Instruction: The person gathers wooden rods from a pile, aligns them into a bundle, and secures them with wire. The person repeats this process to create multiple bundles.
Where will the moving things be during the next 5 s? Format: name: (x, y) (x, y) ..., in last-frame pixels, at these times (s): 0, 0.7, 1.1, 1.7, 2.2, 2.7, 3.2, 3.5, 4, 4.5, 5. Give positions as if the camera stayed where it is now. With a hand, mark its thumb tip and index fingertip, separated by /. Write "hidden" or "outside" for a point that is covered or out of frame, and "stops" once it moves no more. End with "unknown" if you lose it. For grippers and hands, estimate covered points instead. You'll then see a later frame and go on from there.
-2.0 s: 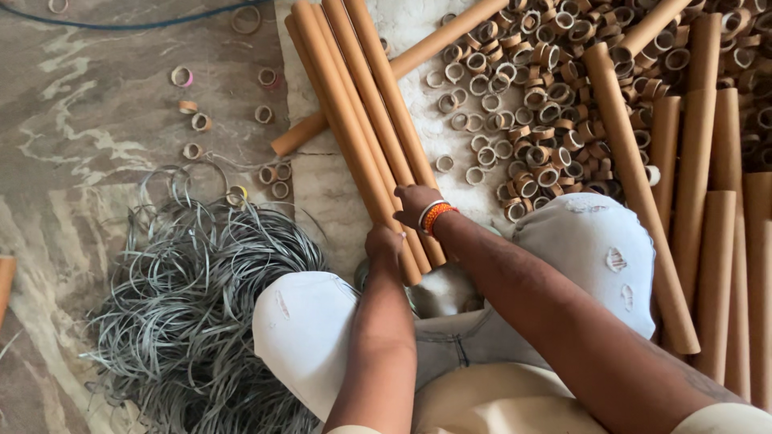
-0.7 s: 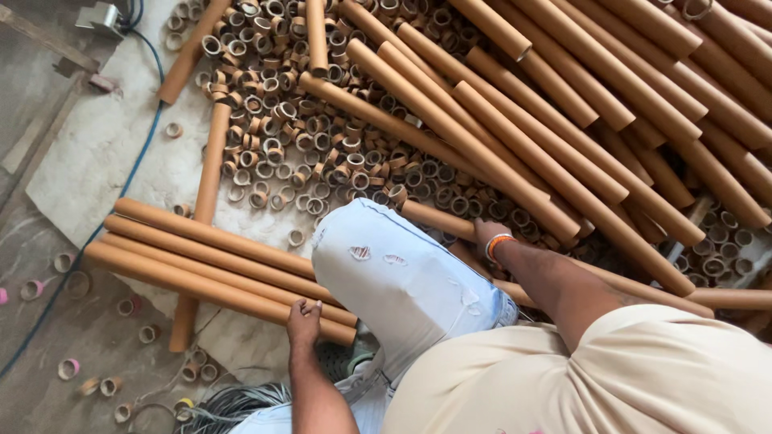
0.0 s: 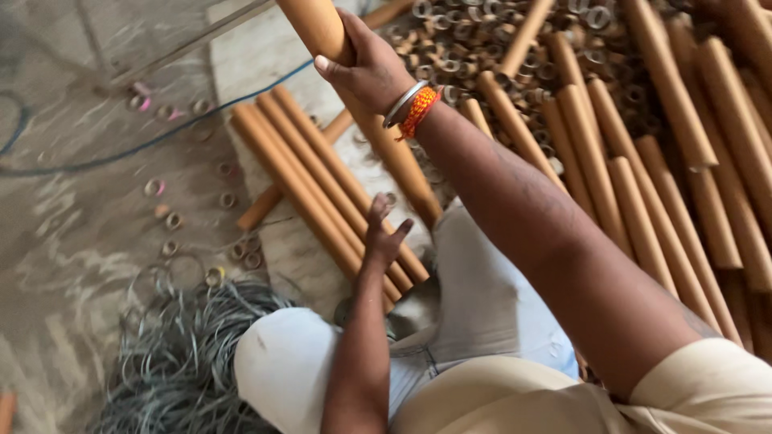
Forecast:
bundle of brown cardboard tubes: (328, 193) (324, 196) (324, 192) (326, 192) (332, 191) (323, 183) (322, 193) (314, 193) (317, 185) stops
brown cardboard tube: (359, 96) (336, 194) (326, 196) (320, 204) (317, 201) (311, 197) (308, 204) (304, 204) (309, 196) (308, 194) (299, 199)
brown cardboard tube: (485, 133) (485, 133) (485, 133) (485, 133) (485, 133) (524, 241) (439, 107) (331, 118) (329, 171) (334, 167) hidden
left hand: (409, 220)/(386, 196) (368, 227)/(366, 233) (360, 233)/(351, 235) (369, 243)/(347, 243) (381, 248)/(369, 242) (381, 252)/(374, 247) (366, 248)/(356, 244) (362, 250)/(335, 248) (362, 248)/(336, 245) (357, 240)/(333, 239) (358, 246)/(339, 233)
right hand: (315, 61)/(324, 8) (361, 241)/(378, 236) (372, 252)/(378, 236) (368, 253)/(370, 253) (403, 133)/(406, 116) (545, 274)/(545, 276) (445, 136)/(451, 126) (366, 155)/(377, 149) (382, 236)/(393, 223) (373, 223)/(381, 218) (432, 110)/(443, 95)

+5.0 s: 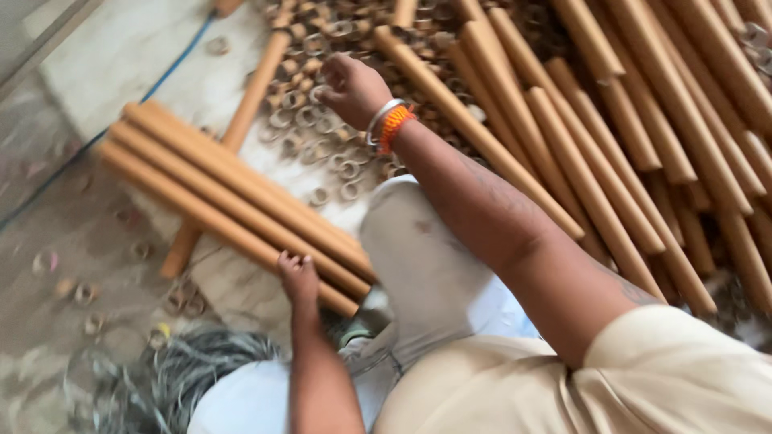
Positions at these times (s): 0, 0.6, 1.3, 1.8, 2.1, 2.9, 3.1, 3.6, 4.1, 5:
bundle of brown cardboard tubes: (239, 205) (253, 211) (247, 222) (239, 226) (243, 220) (230, 214) (242, 217) (246, 222) (244, 210) (244, 218)
brown cardboard tube: (227, 229) (245, 238) (237, 247) hidden hidden hidden hidden hidden hidden hidden
brown cardboard tube: (480, 135) (469, 147) (324, 107) (219, 199) (238, 224) hidden hidden hidden hidden hidden
brown cardboard tube: (601, 203) (601, 203) (601, 203) (601, 203) (601, 203) (601, 203) (601, 203) (601, 203) (624, 225) (412, 125)
left hand: (308, 256)/(284, 249) (326, 260)/(308, 251) (321, 248)/(312, 240) (269, 253)/(279, 241) (289, 251)/(287, 253) (289, 254)/(283, 251) (308, 258)/(299, 257) (310, 261)/(303, 259) (305, 262)/(299, 258) (319, 247)/(313, 237)
right hand: (325, 95)/(331, 75) (496, 221)/(510, 206) (319, 114)/(311, 86) (275, 258)/(295, 245) (298, 267)/(309, 258) (212, 233)/(208, 205) (271, 205)/(258, 176) (483, 255)/(475, 243) (565, 176)/(567, 161) (394, 148)/(396, 117)

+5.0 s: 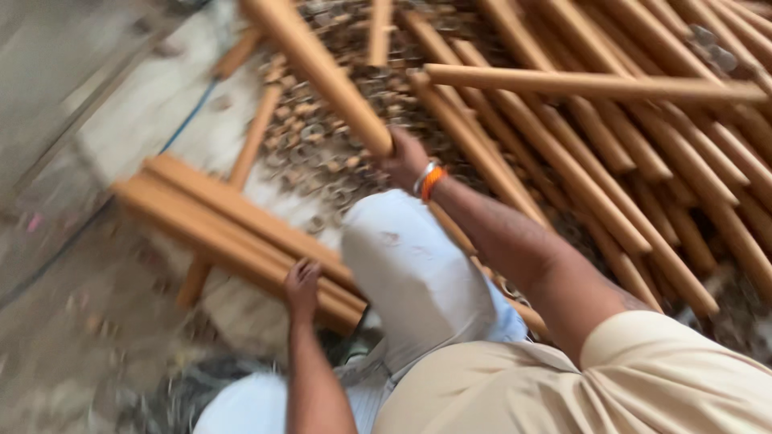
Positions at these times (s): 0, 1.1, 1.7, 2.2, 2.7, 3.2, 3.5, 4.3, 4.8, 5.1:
bundle of brown cardboard tubes: (241, 241) (251, 245) (254, 237) (226, 220) (260, 242) (237, 283) (225, 286) (237, 255) (230, 254) (241, 253)
brown cardboard tube: (380, 139) (244, 235) hidden hidden hidden hidden hidden hidden hidden hidden
brown cardboard tube: hidden hidden hidden (556, 257) (411, 158) (178, 204) (204, 220) (245, 242) (240, 243) hidden
left hand: (314, 263)/(309, 255) (330, 268)/(313, 264) (335, 271)/(319, 269) (329, 277)/(324, 267) (333, 258)/(326, 252) (320, 271)/(279, 258) (292, 257)/(271, 254) (282, 264)/(269, 266) (292, 267)/(271, 270) (167, 310)/(150, 301)
right hand: (372, 162)/(371, 133) (308, 263)/(312, 249) (242, 187)/(234, 172) (501, 248)/(501, 231) (399, 176)/(407, 150) (171, 237)/(178, 196) (230, 241)/(243, 216) (309, 296)/(315, 270) (309, 285)/(308, 266) (306, 277)/(297, 255)

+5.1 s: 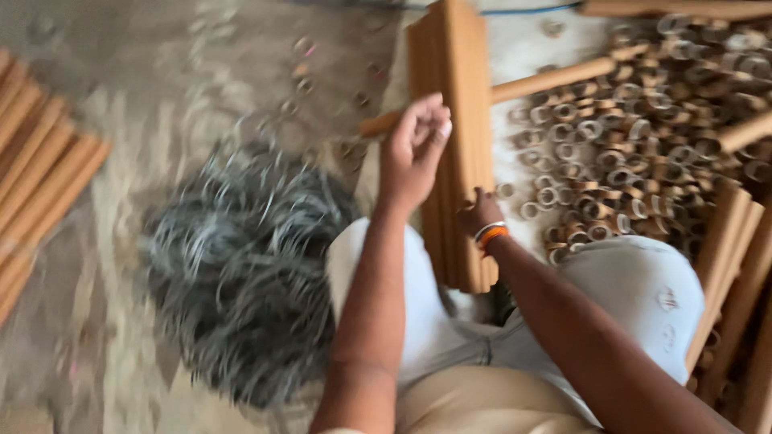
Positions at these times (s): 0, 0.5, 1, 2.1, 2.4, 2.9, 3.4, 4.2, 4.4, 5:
bundle of brown cardboard tubes: (456, 145) (449, 134) (454, 159) (454, 159) (454, 159) (454, 159) (454, 159) (454, 159) (454, 159) (462, 176)
grey plastic tying strip: hidden hidden (306, 178) (535, 181) (455, 214) (494, 168) (492, 122) (442, 125) (448, 173) (449, 217)
left hand: (436, 137)/(430, 116) (322, 307)/(317, 307) (304, 212)/(305, 207) (218, 245)/(219, 245) (390, 168)/(405, 164) (478, 272)/(481, 274) (466, 114)/(482, 111) (332, 132)/(322, 139) (363, 184)/(366, 185) (418, 190)/(432, 194)
right hand: (463, 212)/(476, 190) (467, 218)/(477, 201) (431, 200)/(425, 190) outside (468, 245)/(422, 254) (462, 182)/(452, 202) (569, 117)/(547, 129) (534, 99)/(531, 110) (504, 162)/(502, 169) (476, 189)/(464, 195)

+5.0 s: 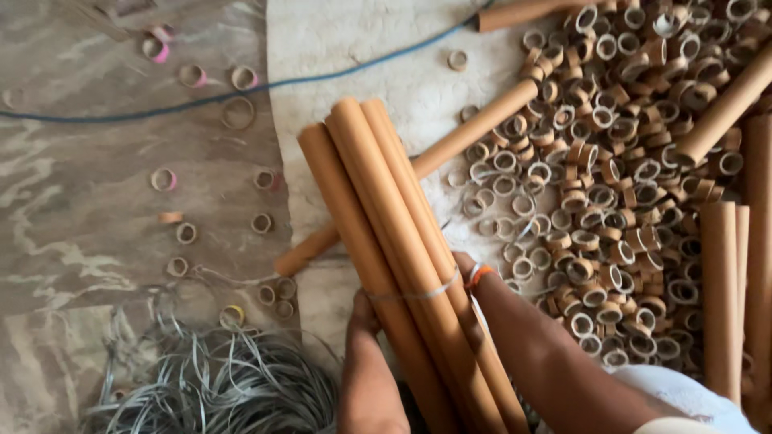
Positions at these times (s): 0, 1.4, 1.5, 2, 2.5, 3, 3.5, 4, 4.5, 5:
bundle of brown cardboard tubes: (413, 283) outside outside outside outside outside outside outside outside outside
grey plastic tying strip: (416, 295) (489, 418) (489, 417) (489, 405) (489, 425) hidden hidden hidden (469, 419) (456, 391)
left hand: (372, 280)/(389, 275) (353, 282)/(350, 257) (360, 282)/(356, 258) (363, 295)/(351, 270) (369, 314)/(349, 278) outside outside outside outside/(341, 427) outside/(361, 421)
right hand: (435, 251)/(424, 259) (477, 383)/(453, 335) (476, 377)/(451, 331) (465, 338)/(442, 306) (461, 349)/(437, 325) outside outside outside/(535, 421) (447, 405)/(479, 306) (455, 366)/(473, 302)

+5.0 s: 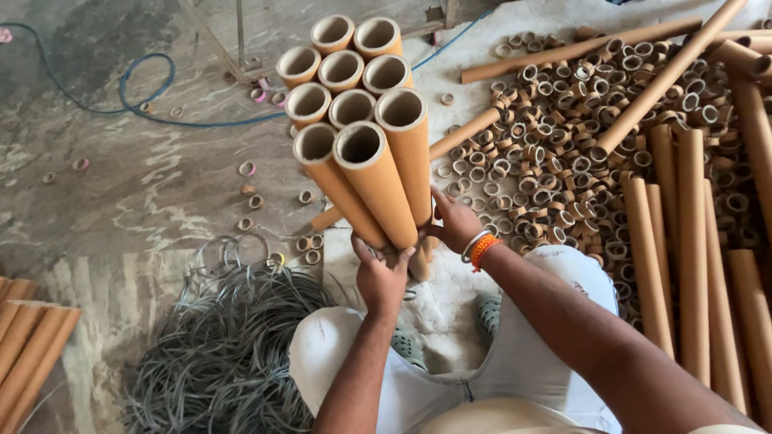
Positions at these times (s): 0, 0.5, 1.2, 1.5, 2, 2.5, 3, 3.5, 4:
bundle of brown cardboard tubes: (372, 157) (364, 160) (361, 155) (369, 166) (378, 139) (377, 157) (375, 164) (365, 163) (363, 157)
grey plastic tying strip: (420, 231) (409, 240) (407, 241) (402, 247) (406, 226) (414, 239) (413, 240) (410, 233) (413, 229)
left hand: (415, 249)/(358, 228) (397, 251)/(353, 238) (423, 270)/(409, 272) (392, 265)/(396, 271) (383, 244)/(381, 253) (382, 233)/(392, 243) (386, 241)/(393, 251) (379, 241)/(390, 243) (378, 236)/(390, 238)
right hand: (424, 230)/(432, 184) (414, 245)/(413, 249) (410, 239)/(414, 248) (418, 243)/(420, 239) (421, 235)/(426, 232) (434, 235)/(434, 232) (431, 225)/(432, 226) (417, 221)/(426, 216) (424, 217)/(431, 211)

